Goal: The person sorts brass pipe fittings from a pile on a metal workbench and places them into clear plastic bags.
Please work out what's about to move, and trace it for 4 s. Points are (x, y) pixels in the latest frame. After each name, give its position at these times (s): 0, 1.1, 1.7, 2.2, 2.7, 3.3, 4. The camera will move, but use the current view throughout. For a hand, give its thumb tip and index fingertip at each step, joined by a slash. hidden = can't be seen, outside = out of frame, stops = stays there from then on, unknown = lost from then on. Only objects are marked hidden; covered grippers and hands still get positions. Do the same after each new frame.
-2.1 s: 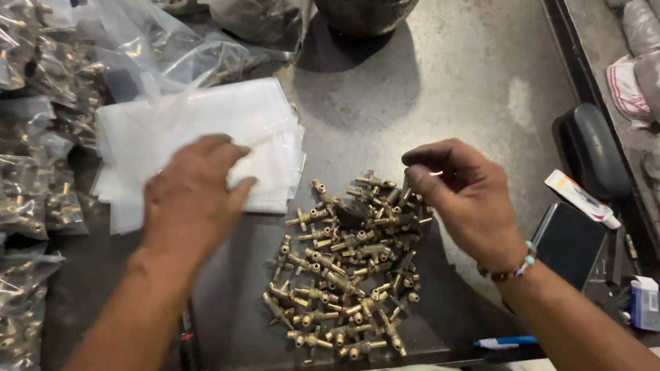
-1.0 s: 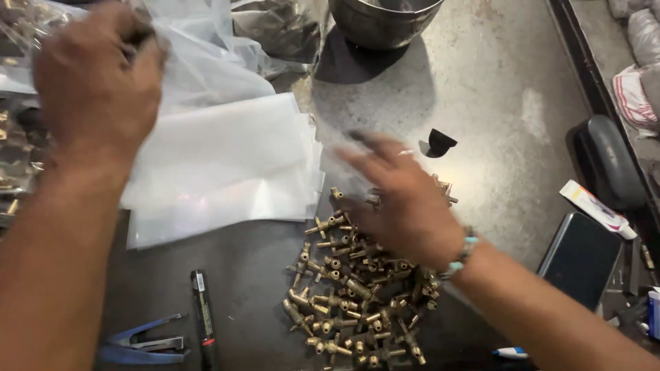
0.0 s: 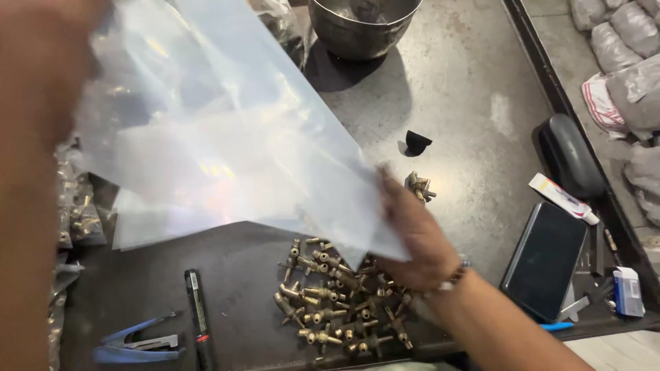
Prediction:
clear plastic bag: (232, 129) (349, 266) (485, 222) (524, 260) (561, 264) (622, 271) (513, 240)
stack of flat plastic bags: (211, 175) (211, 175) (200, 151) (192, 169) stops
right hand: (378, 173)/(343, 171) (466, 283)/(443, 269) (587, 243)/(592, 228) (563, 263)/(592, 234) unknown

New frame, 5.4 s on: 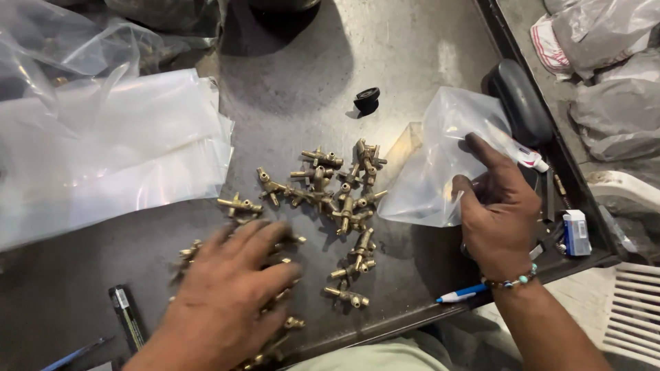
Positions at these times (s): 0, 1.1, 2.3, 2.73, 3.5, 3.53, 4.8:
clear plastic bag: (449, 160) (477, 151) (485, 145) (500, 148) (470, 103) (470, 101) (462, 104)
handful of brass fittings: (345, 175) (366, 160) (372, 156) (381, 176) (341, 154) (340, 159) hidden
left hand: (292, 313)/(297, 269) (380, 221)/(378, 193) (392, 200)/(375, 117) (387, 192)/(393, 162) (368, 177)/(359, 155) (368, 183)/(359, 162) (398, 233)/(412, 226)
right hand: (457, 182)/(475, 139) (470, 179)/(504, 136) (479, 176)/(520, 136) (490, 177)/(529, 137) (416, 145)/(451, 91) (416, 143)/(453, 90) (415, 153)/(450, 98)

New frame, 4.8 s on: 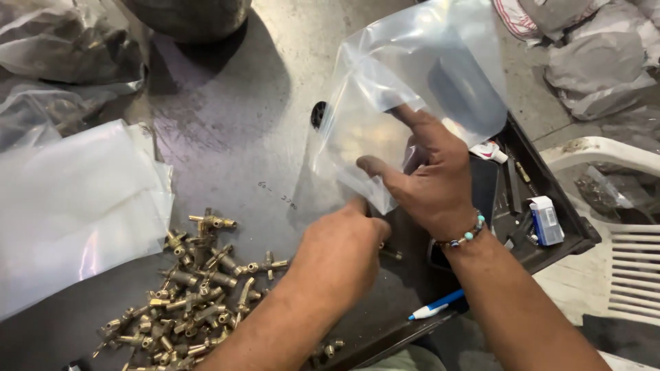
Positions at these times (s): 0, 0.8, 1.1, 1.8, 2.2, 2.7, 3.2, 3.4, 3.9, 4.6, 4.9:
clear plastic bag: (402, 103) (429, 109) (425, 117) (429, 114) (424, 112) (394, 62) (335, 123) (339, 119) (348, 119) (350, 110) (352, 109)
handful of brass fittings: hidden (348, 160) (347, 157) (357, 146) (365, 148) (394, 106) hidden hidden hidden hidden hidden
handful of brass fittings: hidden hidden hidden hidden hidden hidden (198, 234) (255, 208) (277, 193) (298, 184) (329, 209)
left hand: (365, 249)/(379, 239) (329, 182)/(336, 108) (335, 174)/(316, 138) (337, 155)/(326, 136) (342, 138)/(332, 127) (302, 30)/(298, 29) (201, 265)/(201, 212) (238, 224)/(234, 172) (267, 287)/(262, 253) (332, 230)/(305, 165) (329, 223)/(325, 190)
right hand: (364, 163)/(388, 99) (351, 192)/(370, 106) (355, 183)/(379, 112) (362, 173)/(373, 107) (372, 171)/(383, 110) (449, 74)/outside (346, 150)/(347, 87) (349, 145)/(355, 84) (357, 142)/(366, 78) (363, 134)/(377, 67) (364, 137)/(375, 76)

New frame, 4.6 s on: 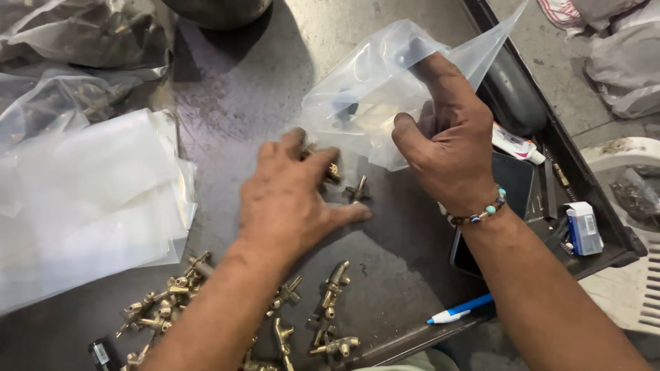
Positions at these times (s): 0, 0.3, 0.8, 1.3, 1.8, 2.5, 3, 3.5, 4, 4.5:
clear plastic bag: (387, 95) (390, 94) (386, 98) (381, 98) (384, 99) (383, 96) (379, 98) (375, 103) stops
handful of brass fittings: (328, 170) (359, 197) (329, 191) (322, 228) (339, 201) (366, 188) (294, 152) (312, 197) (312, 197) (323, 189)
left hand: (361, 218)/(334, 152) (358, 211)/(355, 178) (341, 207)/(333, 174) (324, 241)/(324, 206) (346, 220)/(344, 187) (358, 205)/(367, 166) (307, 178)/(300, 147) (313, 259)/(313, 156) (277, 234)/(270, 196) (328, 248)/(337, 170)
right hand: (399, 121)/(418, 50) (400, 123)/(416, 59) (397, 125)/(411, 56) (394, 127)/(406, 59) (394, 126)/(408, 58) (395, 123)/(409, 52) (374, 141)/(404, 55) (373, 142)/(400, 58) (374, 138)/(400, 57) (377, 137)/(402, 59)

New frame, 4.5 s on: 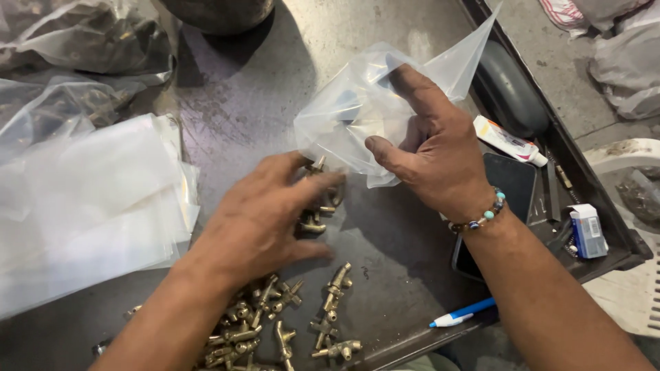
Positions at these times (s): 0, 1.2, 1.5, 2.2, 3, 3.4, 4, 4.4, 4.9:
clear plastic bag: (366, 111) (370, 111) (371, 107) (374, 105) (411, 94) (397, 99) (454, 66) (353, 122) (334, 130)
handful of brass fittings: (318, 198) (338, 202) (333, 202) (299, 192) (375, 83) (377, 117) (438, 76) hidden hidden
left hand: (326, 256)/(333, 178) (328, 224)/(346, 197) (320, 217)/(338, 202) (314, 229)/(306, 199) (394, 120)/(390, 87) (328, 142)/(357, 108) (371, 72)/(371, 64) (241, 207)/(228, 176) (249, 280)/(237, 219)
right hand: (371, 144)/(394, 67) (376, 140)/(399, 66) (376, 145)/(400, 66) (381, 146)/(400, 67) (382, 153)/(399, 68) (397, 145)/(413, 60) (493, 94)/outside (395, 143)/(384, 83) (375, 153)/(365, 78)

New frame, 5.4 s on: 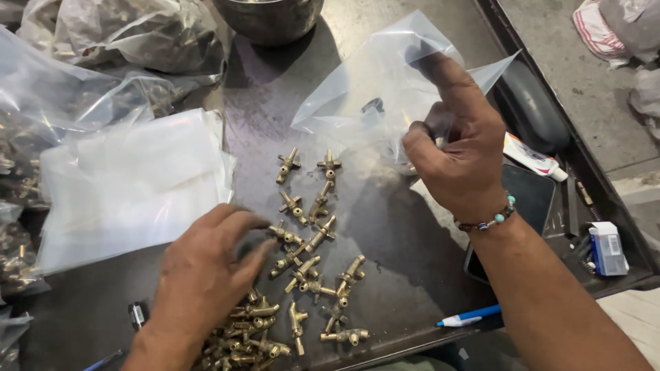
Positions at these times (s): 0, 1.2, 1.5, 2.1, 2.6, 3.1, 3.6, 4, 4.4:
clear plastic bag: (382, 98) (380, 100) (387, 101) (382, 99) (408, 92) (420, 95) (392, 104) (362, 117) (368, 109)
handful of brass fittings: (309, 188) (310, 191) (322, 180) (340, 181) (343, 112) (395, 113) (370, 139) hidden hidden
handful of brass fittings: hidden hidden hidden hidden hidden hidden hidden (259, 260) (306, 196)
left hand: (278, 247)/(266, 228) (289, 218)/(280, 203) (336, 214)/(318, 147) (355, 197)/(350, 167) (396, 141)/(374, 89) (370, 134)/(380, 95) (265, 237)/(255, 185) (253, 284)/(251, 232) (295, 261)/(286, 240)
right hand: (415, 130)/(430, 57) (413, 132)/(423, 59) (417, 134)/(424, 60) (416, 136)/(425, 60) (405, 148)/(428, 58) (425, 135)/(463, 43) (414, 131)/(444, 42) (385, 163)/(395, 76) (390, 158)/(405, 70)

